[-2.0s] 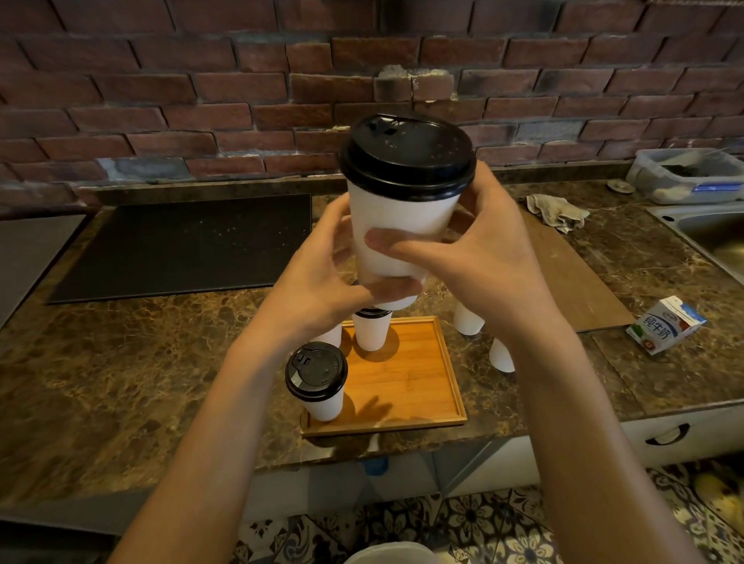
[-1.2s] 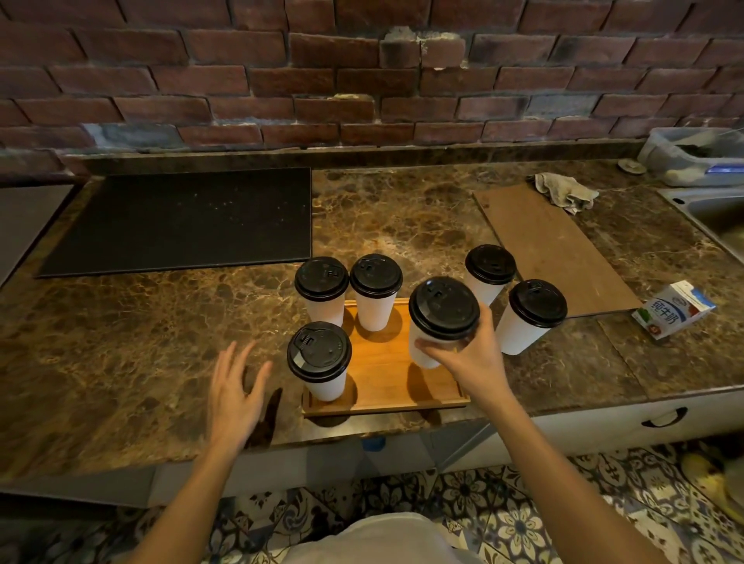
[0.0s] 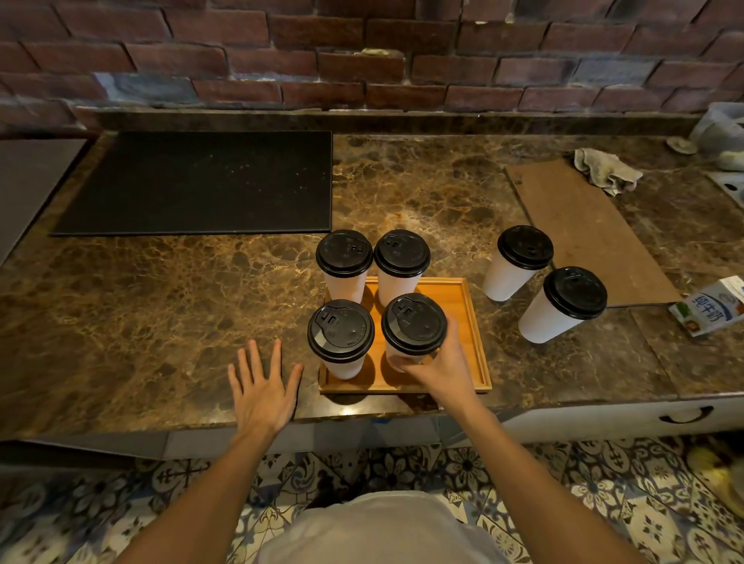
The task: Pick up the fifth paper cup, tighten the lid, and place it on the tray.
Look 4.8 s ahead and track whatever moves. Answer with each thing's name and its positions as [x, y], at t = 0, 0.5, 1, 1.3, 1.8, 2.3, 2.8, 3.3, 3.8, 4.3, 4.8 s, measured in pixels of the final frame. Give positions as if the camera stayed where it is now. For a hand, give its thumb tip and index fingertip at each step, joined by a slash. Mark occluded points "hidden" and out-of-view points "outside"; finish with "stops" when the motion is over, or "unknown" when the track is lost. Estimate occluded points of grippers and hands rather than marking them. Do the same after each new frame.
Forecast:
white paper cup with black lid: [516, 263] [516, 263] [518, 247] [511, 247] [504, 204] [513, 114] [441, 186] [418, 257] hidden hidden [403, 170]
left hand: [297, 363]/[271, 337] [296, 356]/[274, 332] [315, 357]/[278, 316] [315, 355]/[278, 317] [313, 353]/[277, 316] [297, 336]/[279, 322] [384, 313]/[351, 190] [457, 326]/[379, 213] [445, 359]/[434, 234] [445, 314]/[408, 182] [455, 280]/[413, 158]
right hand: [387, 361]/[424, 309] [459, 316]/[494, 282] [485, 264]/[542, 271] [483, 260]/[536, 266] [473, 228]/[523, 215] [454, 176]/[523, 119] [375, 283]/[434, 172] [427, 201]/outside [319, 89]/[272, 81] outside/[257, 29] outside/[290, 6]

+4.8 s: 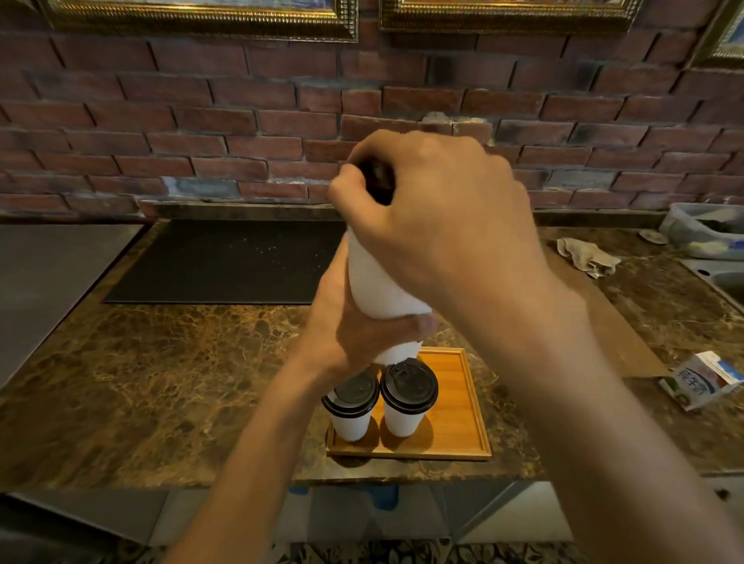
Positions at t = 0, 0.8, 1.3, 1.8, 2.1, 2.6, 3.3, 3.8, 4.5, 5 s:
white paper cup with black lid: [389, 267] [389, 260] [393, 277] [397, 259] [394, 253] [406, 259] [410, 260] [423, 270] [421, 240] [430, 240]
left hand: [430, 329]/[405, 253] [432, 325]/[407, 254] [415, 347]/[419, 269] [451, 308]/[396, 236] [427, 310]/[392, 234] [426, 320]/[414, 258] [423, 319]/[421, 255] [431, 317]/[426, 248] [446, 293]/[412, 206] [443, 298]/[423, 216]
right hand: [333, 173]/[337, 180] [330, 154]/[323, 166] [362, 190]/[335, 174] [338, 163]/[341, 156] [420, 223]/[459, 149] [379, 275]/[410, 213] [392, 272]/[409, 211] [424, 291]/[402, 232] [390, 258]/[422, 200] [401, 263]/[429, 196]

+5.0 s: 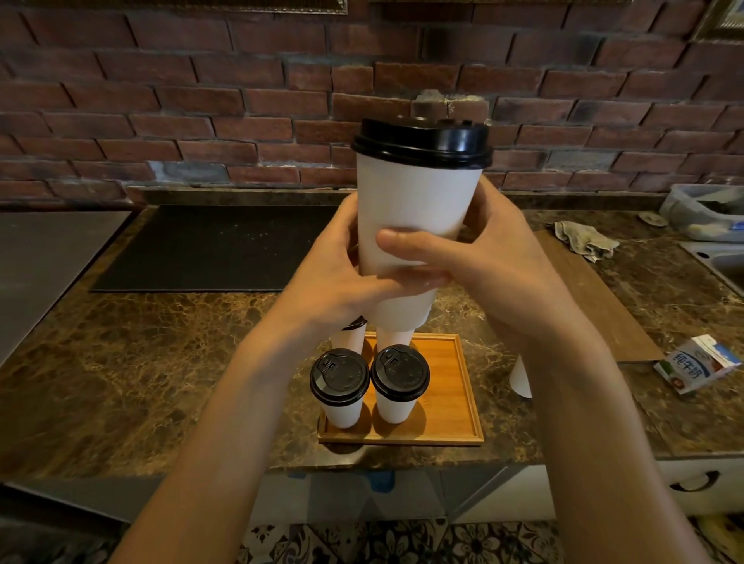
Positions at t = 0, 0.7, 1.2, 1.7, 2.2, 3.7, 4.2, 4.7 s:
white paper cup with black lid: [413, 221] [414, 246] [415, 224] [412, 213] [417, 222] [416, 219] [419, 230] [417, 218]
left hand: [427, 283]/[405, 195] [412, 308]/[411, 216] [437, 291]/[410, 189] [432, 282]/[400, 179] [433, 286]/[419, 201] [444, 293]/[417, 192] [427, 294]/[422, 206] [440, 280]/[414, 187]
right hand: [380, 245]/[412, 173] [411, 266]/[405, 200] [392, 245]/[415, 174] [376, 227]/[427, 160] [400, 245]/[413, 180] [395, 231]/[417, 174] [420, 250]/[411, 192] [405, 236]/[413, 174]

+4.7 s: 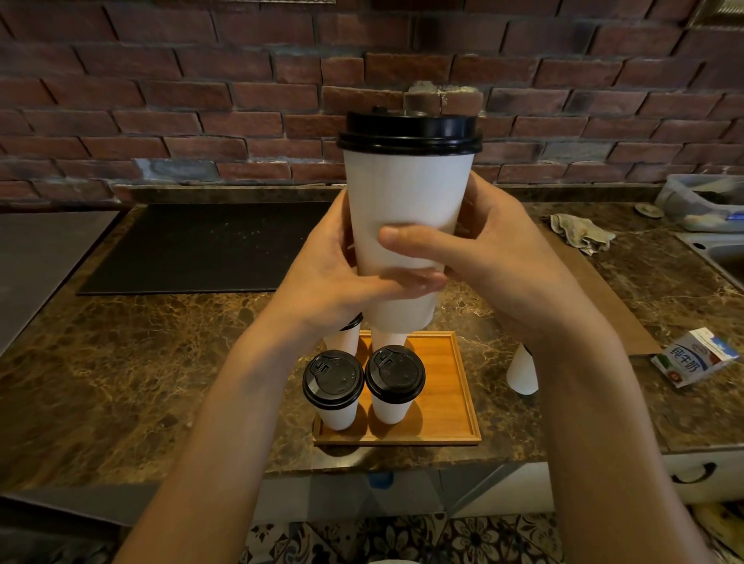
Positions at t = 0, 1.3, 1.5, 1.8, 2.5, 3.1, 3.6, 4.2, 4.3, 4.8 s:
white paper cup with black lid: [406, 219] [406, 238] [405, 234] [403, 221] [402, 215] [408, 232] [404, 230] [406, 213] [405, 212] [404, 203]
left hand: [431, 285]/[403, 185] [419, 306]/[413, 207] [421, 301]/[408, 204] [437, 298]/[405, 185] [426, 283]/[393, 176] [419, 307]/[411, 202] [422, 300]/[406, 198] [432, 283]/[395, 174] [432, 279]/[390, 172] [415, 286]/[395, 182]
right hand: [392, 240]/[402, 171] [401, 270]/[397, 195] [400, 265]/[397, 190] [381, 250]/[399, 172] [364, 232]/[412, 160] [394, 265]/[401, 188] [392, 259]/[398, 183] [362, 236]/[417, 168] [355, 234]/[420, 168] [362, 227]/[416, 156]

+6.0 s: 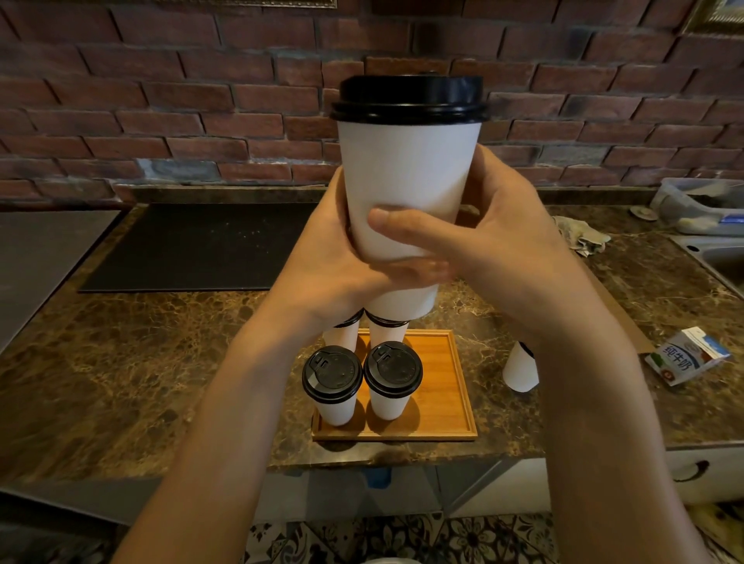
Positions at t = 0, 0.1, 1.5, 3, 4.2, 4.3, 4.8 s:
white paper cup with black lid: [407, 195] [406, 197] [409, 215] [410, 202] [389, 200] [390, 200] [401, 208]
left hand: [435, 280]/[400, 175] [432, 277]/[398, 176] [421, 288]/[407, 182] [423, 280]/[408, 182] [412, 277]/[384, 176] [414, 279]/[388, 177] [417, 287]/[396, 181]
right hand: [375, 218]/[417, 142] [366, 219]/[424, 140] [393, 249]/[403, 177] [396, 241]/[407, 163] [345, 227]/[419, 144] [347, 227]/[418, 143] [372, 240]/[409, 161]

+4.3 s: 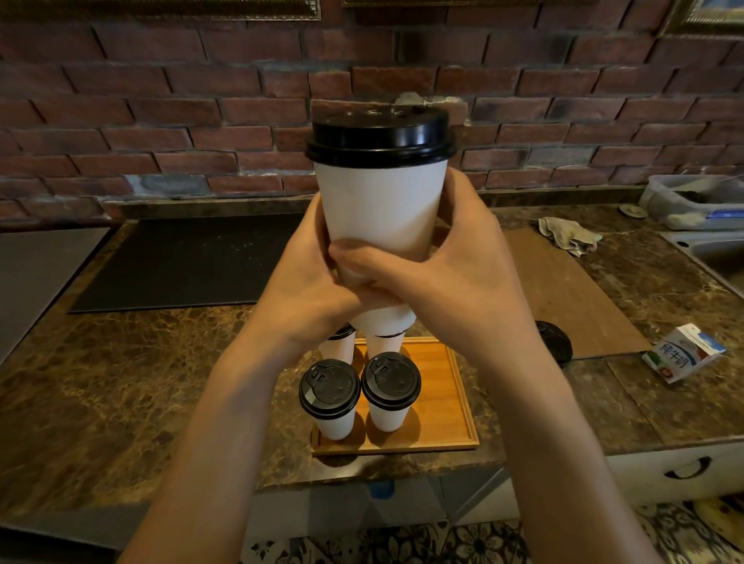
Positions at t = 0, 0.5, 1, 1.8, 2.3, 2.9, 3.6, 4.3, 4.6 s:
white paper cup with black lid: [380, 216] [392, 224] [391, 237] [391, 225] [399, 222] [407, 230] [400, 223] [408, 228] [409, 224]
left hand: [407, 296]/[377, 193] [410, 304]/[386, 197] [416, 314]/[397, 208] [419, 289]/[383, 194] [422, 302]/[392, 198] [438, 305]/[405, 199] [419, 283]/[386, 198] [429, 298]/[403, 196] [429, 292]/[399, 194]
right hand: [337, 247]/[406, 157] [363, 259]/[398, 176] [374, 281]/[388, 194] [338, 249]/[411, 171] [358, 246]/[405, 171] [386, 259]/[404, 185] [350, 240]/[426, 169] [381, 243]/[407, 182] [382, 241]/[407, 179]

